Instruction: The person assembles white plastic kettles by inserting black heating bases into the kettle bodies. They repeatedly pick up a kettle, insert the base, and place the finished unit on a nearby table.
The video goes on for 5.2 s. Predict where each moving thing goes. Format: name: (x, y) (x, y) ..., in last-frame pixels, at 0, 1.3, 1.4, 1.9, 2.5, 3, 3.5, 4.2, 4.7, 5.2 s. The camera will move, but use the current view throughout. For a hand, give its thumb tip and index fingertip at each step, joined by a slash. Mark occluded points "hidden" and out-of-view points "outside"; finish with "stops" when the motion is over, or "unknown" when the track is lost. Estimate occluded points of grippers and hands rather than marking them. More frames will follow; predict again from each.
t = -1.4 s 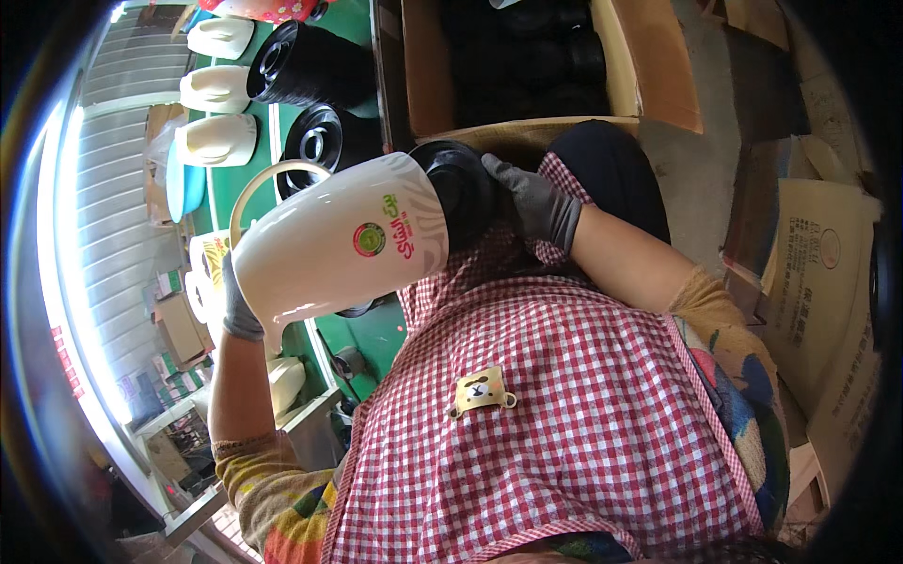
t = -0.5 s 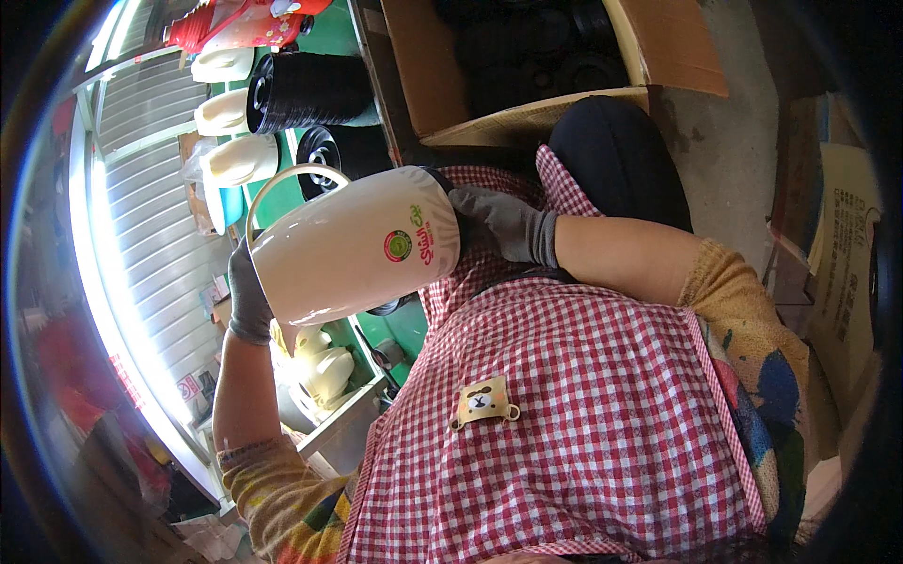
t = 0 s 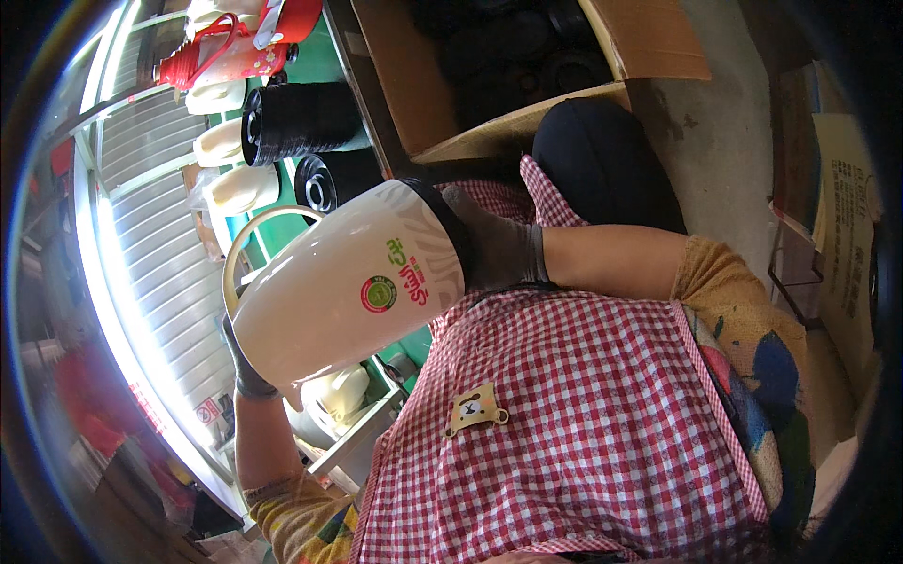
white plastic kettle: (346, 289) (357, 277) (355, 271) (367, 252) (358, 256) (400, 268) (435, 215) (467, 247) (457, 220) (433, 233)
black round kettle base: (449, 230) (463, 198) (468, 204) (498, 188) (477, 184) (549, 176) (469, 142) (447, 198) (454, 182) (458, 177)
left hand: (257, 307)/(267, 285) (270, 306)/(248, 279) (264, 292)/(265, 266) unknown
right hand: (450, 186)/(386, 228) (461, 183)/(397, 183) (467, 150)/(395, 178) (465, 123)/(400, 156) (486, 184)/(418, 153) (495, 144)/(426, 174) (496, 230)/(461, 98) (464, 221)/(417, 172) (471, 206)/(420, 175) (408, 247)/(370, 211)

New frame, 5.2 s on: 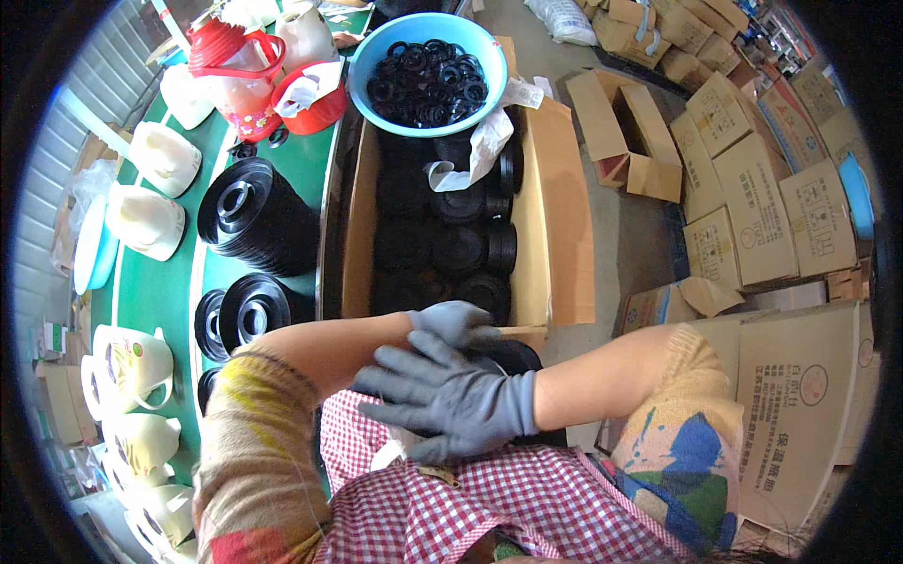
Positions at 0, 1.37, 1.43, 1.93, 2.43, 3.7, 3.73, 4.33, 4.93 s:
white plastic kettle: (409, 440) (423, 445) (425, 442) (436, 436) (245, 429) (155, 218) (154, 217) (148, 222) (148, 222)
black round kettle base: (451, 395) (435, 405) (436, 403) (493, 414) (374, 483) hidden hidden hidden hidden
white plastic kettle: (134, 367) (134, 367) (134, 367) (134, 367) (134, 367) (134, 367) (134, 367) (110, 375) (310, 499)
left hand: (494, 341)/(485, 330) (468, 343)/(474, 335) (474, 343)/(476, 336) (366, 369)/(370, 374) (201, 515)/(199, 465) (149, 235)/(140, 238) (148, 243)/(136, 244) (135, 401)/(119, 394) (265, 528)/(245, 503)
right hand: (412, 456)/(367, 405) (466, 447)/(406, 412) (448, 456)/(394, 415) (500, 397)/(470, 356) (418, 525)/(352, 479) (469, 373)/(465, 349) (471, 374)/(467, 351) (279, 421)/(253, 372) (308, 497)/(284, 451)

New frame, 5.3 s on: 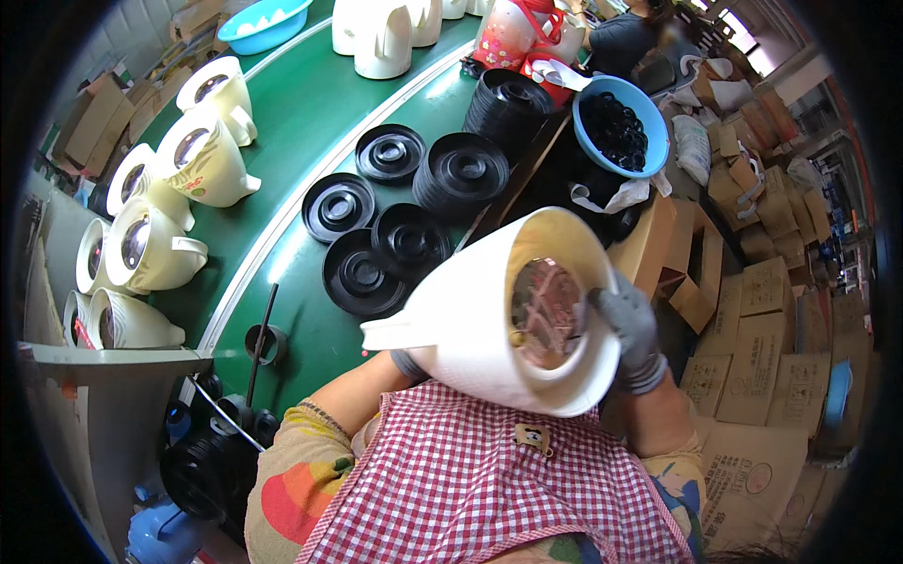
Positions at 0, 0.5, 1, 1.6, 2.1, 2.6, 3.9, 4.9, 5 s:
white plastic kettle: (508, 313) (401, 320) (346, 300) (361, 273) (392, 234) (414, 238) (434, 255) stops
black round kettle base: (467, 166) (467, 166) (464, 170) (519, 294) (502, 299) (478, 295) (503, 290) (528, 290) (530, 292)
left hand: (474, 317)/(491, 292) (393, 280)/(406, 264) (319, 299)/(329, 284) (343, 237)/(353, 223) (410, 152)/(416, 157) (461, 174)/(459, 175) (517, 224)/(502, 181) (529, 190)/(519, 166) (526, 194)/(525, 169)
right hand: (602, 291)/(578, 264) (522, 213)/(507, 192) (499, 162)/(497, 162) (558, 294)/(535, 283) (544, 281)/(516, 273) (528, 279)/(496, 270) (556, 281)/(523, 258) (576, 281)/(552, 261) (580, 284)/(553, 260)

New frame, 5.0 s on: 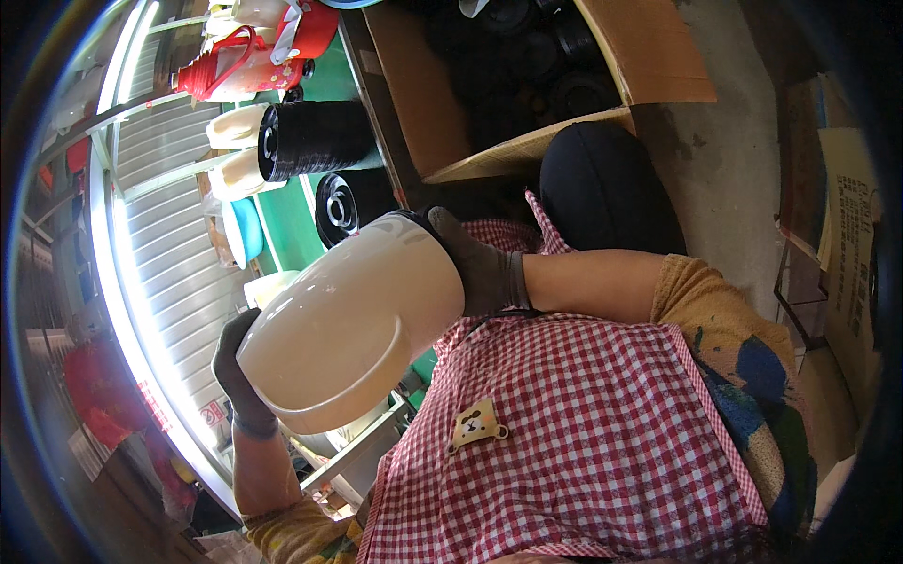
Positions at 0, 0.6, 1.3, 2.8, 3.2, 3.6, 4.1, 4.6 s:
white plastic kettle: (350, 319) (345, 319) (343, 319) (369, 307) (366, 302) (373, 303) (393, 293) (398, 289)
black round kettle base: (437, 247) (432, 247) (436, 252) (492, 224) (471, 245) (480, 240) (482, 242) (469, 233)
right hand: (436, 209)/(378, 246) (436, 202)/(379, 236) (427, 215)/(383, 245) (463, 206)/(402, 220) (473, 214)/(408, 211) (467, 183)/(419, 194) (444, 261)/(430, 207) (472, 203)/(424, 214)

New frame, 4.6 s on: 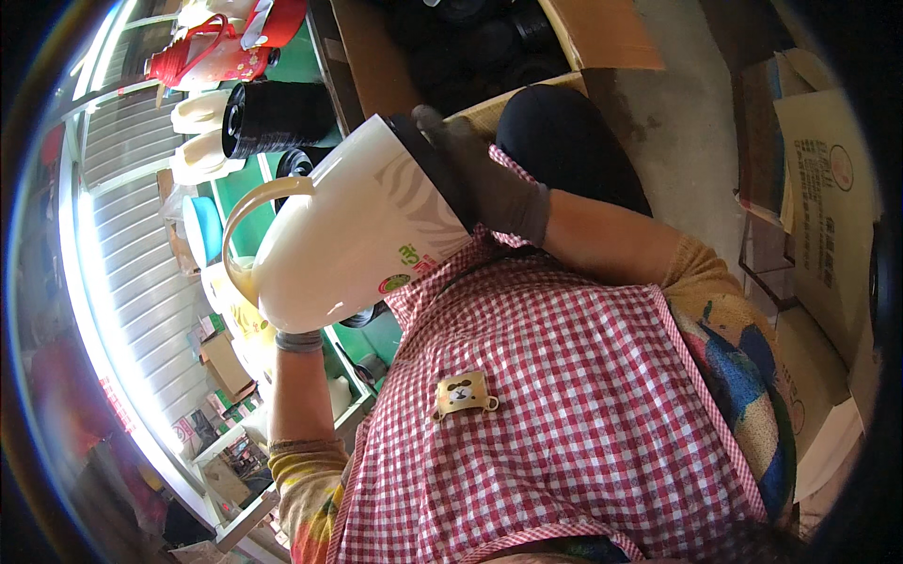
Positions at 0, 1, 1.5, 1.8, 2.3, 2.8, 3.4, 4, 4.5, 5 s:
white plastic kettle: (360, 230) (299, 287) (430, 307) (427, 280) (416, 225) (411, 229) (411, 219) (423, 219) (412, 221) (410, 224)
black round kettle base: (433, 169) (457, 125) (443, 219) (450, 210) (426, 185) (424, 188) (422, 179) (430, 186) (416, 173) (428, 180)
right hand: (437, 137)/(388, 152) (480, 182)/(429, 96) (479, 271)/(439, 213) (483, 267)/(446, 224) (440, 232)/(370, 206) (407, 246)/(361, 220) (408, 230)/(365, 205) (448, 221)/(384, 211) (426, 226)/(353, 197) (394, 209)/(354, 151)

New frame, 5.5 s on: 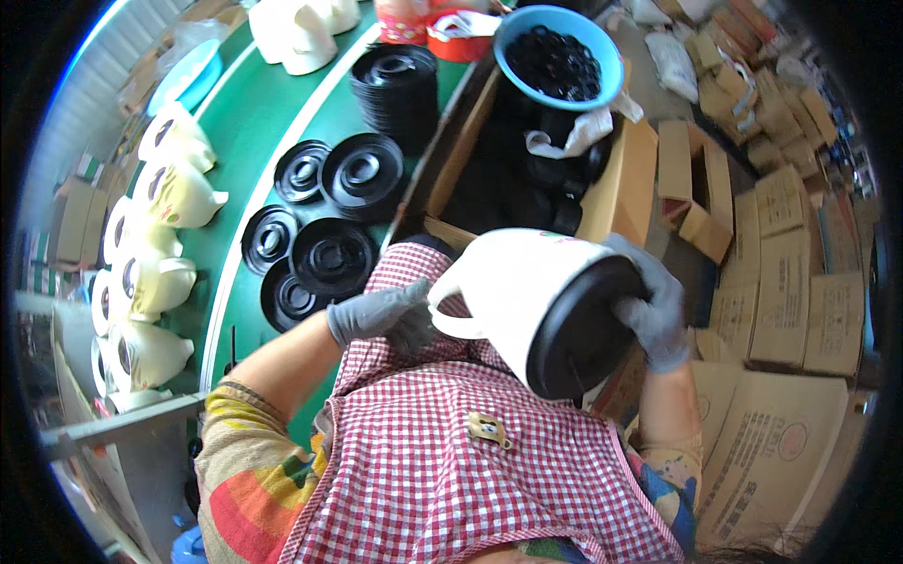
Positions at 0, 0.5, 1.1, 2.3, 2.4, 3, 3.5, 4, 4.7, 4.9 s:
white plastic kettle: (529, 299) (232, 125) (250, 76) stops
white plastic kettle: (175, 138) (175, 138) (175, 138) (326, 143) (395, 204) (460, 290) (363, 350) (240, 350) (281, 307) (265, 268)
black round kettle base: (361, 172) (361, 172) (361, 172) (361, 172) (361, 172) (361, 172) (361, 172) (366, 177) (442, 279) (421, 273)
left hand: (423, 277)/(432, 324) (218, 185)/(218, 160) (256, 85)/(244, 89) (201, 245)/(205, 209) (293, 314)/(292, 291) (398, 323)/(423, 294) (336, 323)/(367, 306) (236, 361)/(260, 346) (219, 274)/(257, 271) (234, 209)/(263, 208)
right hand: (609, 309)/(603, 252) (516, 260)/(514, 225) (509, 288)/(508, 272) (293, 107)/(310, 82) (360, 174)/(358, 154) (519, 284)/(514, 253) (359, 285)/(352, 243) (392, 162)/(401, 162) (488, 281)/(461, 260) (463, 269)/(436, 256)

